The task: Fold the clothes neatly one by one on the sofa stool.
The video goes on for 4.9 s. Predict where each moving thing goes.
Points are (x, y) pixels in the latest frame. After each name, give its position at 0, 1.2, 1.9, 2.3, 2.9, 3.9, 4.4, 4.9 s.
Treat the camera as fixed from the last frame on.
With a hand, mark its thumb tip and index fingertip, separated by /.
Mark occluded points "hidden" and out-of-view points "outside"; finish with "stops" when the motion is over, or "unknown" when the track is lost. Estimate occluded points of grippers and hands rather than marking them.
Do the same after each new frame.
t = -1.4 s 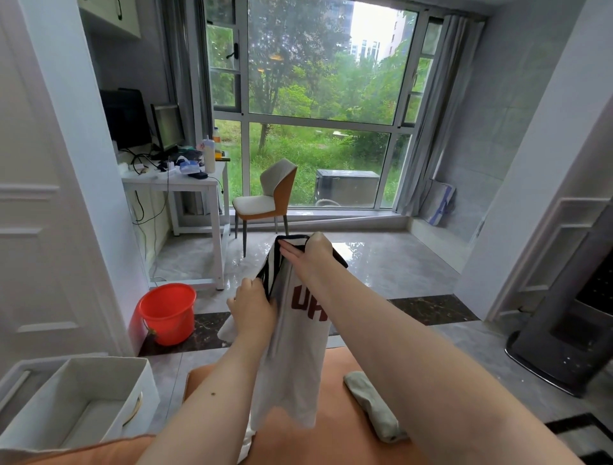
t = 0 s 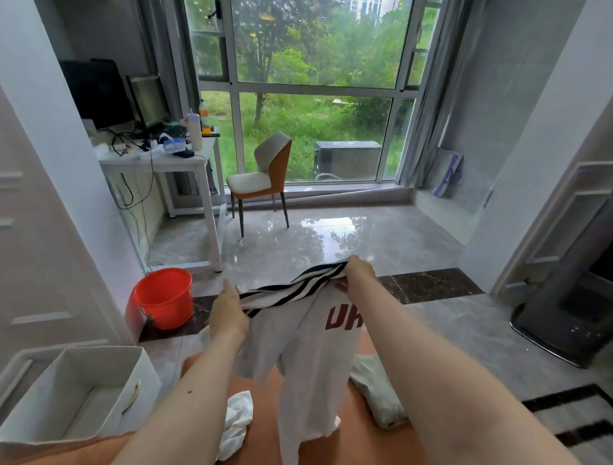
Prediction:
white T-shirt with black stripes and red letters: (306, 345) (313, 422) (320, 411) (315, 389) (304, 383) (320, 410) (316, 399) (316, 402)
left hand: (229, 311)/(235, 294) outside outside/(349, 460) (313, 390)/(314, 391) (303, 402)/(280, 402) (314, 450)/(306, 399) (304, 395)/(294, 408) (301, 391)/(289, 405)
right hand: (349, 261)/(341, 266) outside (373, 453)/(369, 455) (333, 350)/(329, 353) (330, 410)/(318, 388) (342, 412)/(335, 403) (330, 395)/(321, 374) (327, 406)/(318, 382)

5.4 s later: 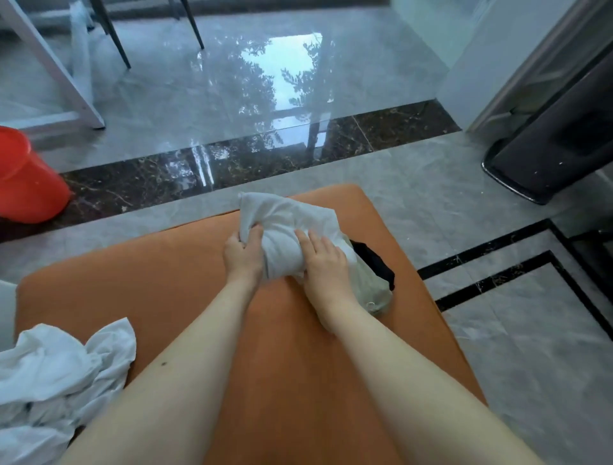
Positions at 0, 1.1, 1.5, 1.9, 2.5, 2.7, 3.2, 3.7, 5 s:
white T-shirt with black stripes and red letters: (290, 235) (327, 275) stops
cream T-shirt with bear print: (57, 379) (57, 379) (76, 369) (79, 377) (156, 349) (185, 348) (191, 341) (168, 357) hidden
left hand: (258, 226)/(262, 233) (212, 309)/(219, 296) (8, 434)/(6, 414) (4, 452)/(24, 431) (113, 390)/(120, 388) (120, 386)/(120, 385) (115, 374)/(115, 368) (110, 381)/(130, 353) unknown
right hand: (305, 262)/(299, 226) (259, 320)/(267, 284) (86, 409)/(80, 382) (49, 413)/(46, 397) (165, 376)/(181, 343) (218, 374)/(224, 342) (196, 389)/(225, 350) (168, 364)/(159, 373) unknown

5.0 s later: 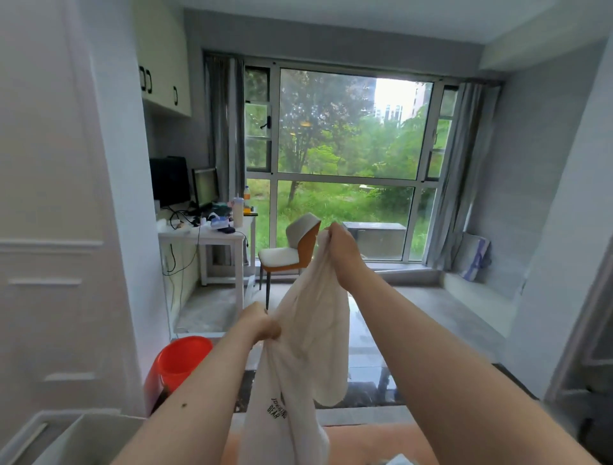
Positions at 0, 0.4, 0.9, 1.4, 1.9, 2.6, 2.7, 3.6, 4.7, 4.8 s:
cream T-shirt with bear print: (302, 350) (297, 350) (277, 368) (271, 363) (251, 392) (230, 413) (229, 416) (237, 424) (235, 362) (238, 363)
left hand: (274, 332)/(268, 321) (215, 327)/(219, 321) (193, 306)/(200, 300) (189, 323)/(187, 337) (163, 326)/(164, 328) (213, 297)/(216, 303) (224, 298)/(228, 303) (243, 307)/(247, 309) (183, 293)/(184, 292) (168, 285)/(165, 285)
right hand: (329, 231)/(326, 237) (337, 215)/(334, 227) (315, 286)/(318, 283) (313, 263)/(319, 260) (301, 309)/(311, 308) (248, 304)/(254, 309) (245, 301)/(247, 307) (251, 314)/(252, 300) (280, 238)/(277, 245) (282, 242)/(281, 247)

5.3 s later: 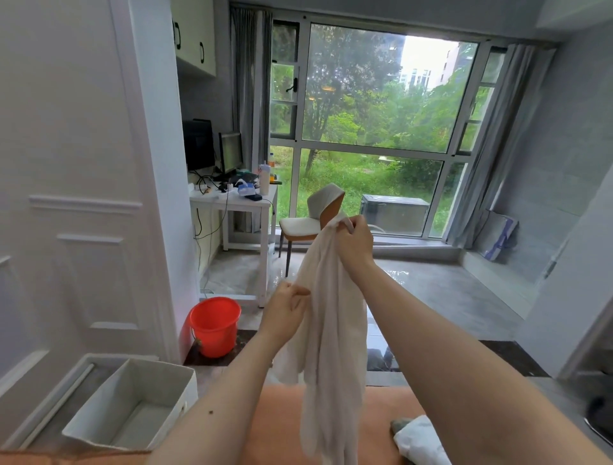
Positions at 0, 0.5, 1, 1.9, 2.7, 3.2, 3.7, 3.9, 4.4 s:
cream T-shirt with bear print: (330, 336) (332, 354) (346, 373) (377, 290) (336, 459) outside outside outside outside
left hand: (301, 297)/(309, 294) (310, 308)/(316, 303) (329, 338)/(331, 346) (328, 241)/(329, 240) outside unknown
right hand: (344, 225)/(343, 227) (347, 247)/(350, 254) (363, 269)/(358, 275) (422, 225)/(417, 226) outside outside outside outside outside

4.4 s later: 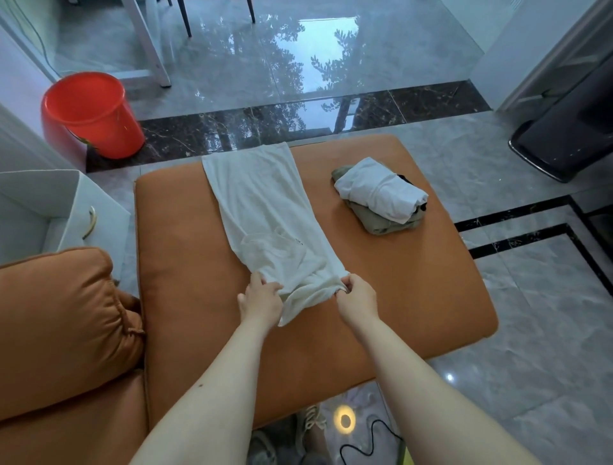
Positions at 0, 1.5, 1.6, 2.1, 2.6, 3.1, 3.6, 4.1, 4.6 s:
white T-shirt with black stripes and red letters: (380, 190) (380, 190) (380, 190) (380, 190) (380, 190) (380, 190) (380, 190) (375, 212) (386, 240)
cream T-shirt with bear print: (273, 230) (257, 183) (259, 184) (264, 232) (268, 223) (286, 208) (387, 151) (374, 179) (391, 200)
folded olive and black clothing: (374, 221) (374, 221) (374, 221) (374, 221) (374, 221) (374, 221) (374, 221) (370, 236) (364, 256)
left hand: (272, 291)/(280, 284) (253, 226)/(257, 206) (251, 221)/(256, 213) (245, 249)/(246, 244) (249, 226)/(218, 236) (244, 197)/(234, 199) (345, 125)/(327, 126) (371, 170)/(362, 197) (386, 193)/(381, 209)
right hand: (342, 291)/(335, 289) (286, 213)/(280, 210) (292, 216)/(287, 219) (310, 242)/(307, 245) (298, 242)/(285, 216) (320, 216)/(313, 211) (406, 173)/(402, 155) (389, 161)/(403, 168) (404, 193)/(405, 210)

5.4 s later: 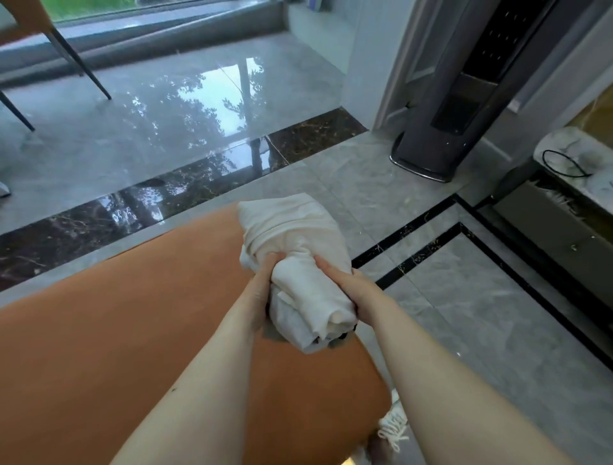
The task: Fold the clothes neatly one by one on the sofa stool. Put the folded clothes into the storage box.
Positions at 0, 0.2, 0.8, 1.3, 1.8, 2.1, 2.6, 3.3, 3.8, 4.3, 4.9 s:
white T-shirt with black stripes and red letters: (292, 326) (347, 285) (427, 192) (350, 133) (261, 49) (218, 17) (107, 31) outside outside outside hidden
cream T-shirt with bear print: (299, 264) (347, 225) (417, 142) (331, 94) (232, 17) outside (48, 9) outside outside outside outside
folded olive and black clothing: (273, 333) (323, 295) (403, 212) (338, 157) (256, 72) (219, 40) (109, 49) outside outside outside outside
left hand: (287, 251)/(300, 270) (336, 212)/(341, 235) (407, 133)/(407, 156) (323, 86)/(339, 100) (224, 8)/(240, 17) outside outside/(49, 10) outside outside outside outside
right hand: (314, 256)/(324, 269) (367, 213)/(369, 233) (445, 121)/(433, 149) (345, 71)/(348, 102) outside/(248, 28) outside outside/(64, 19) outside outside outside outside

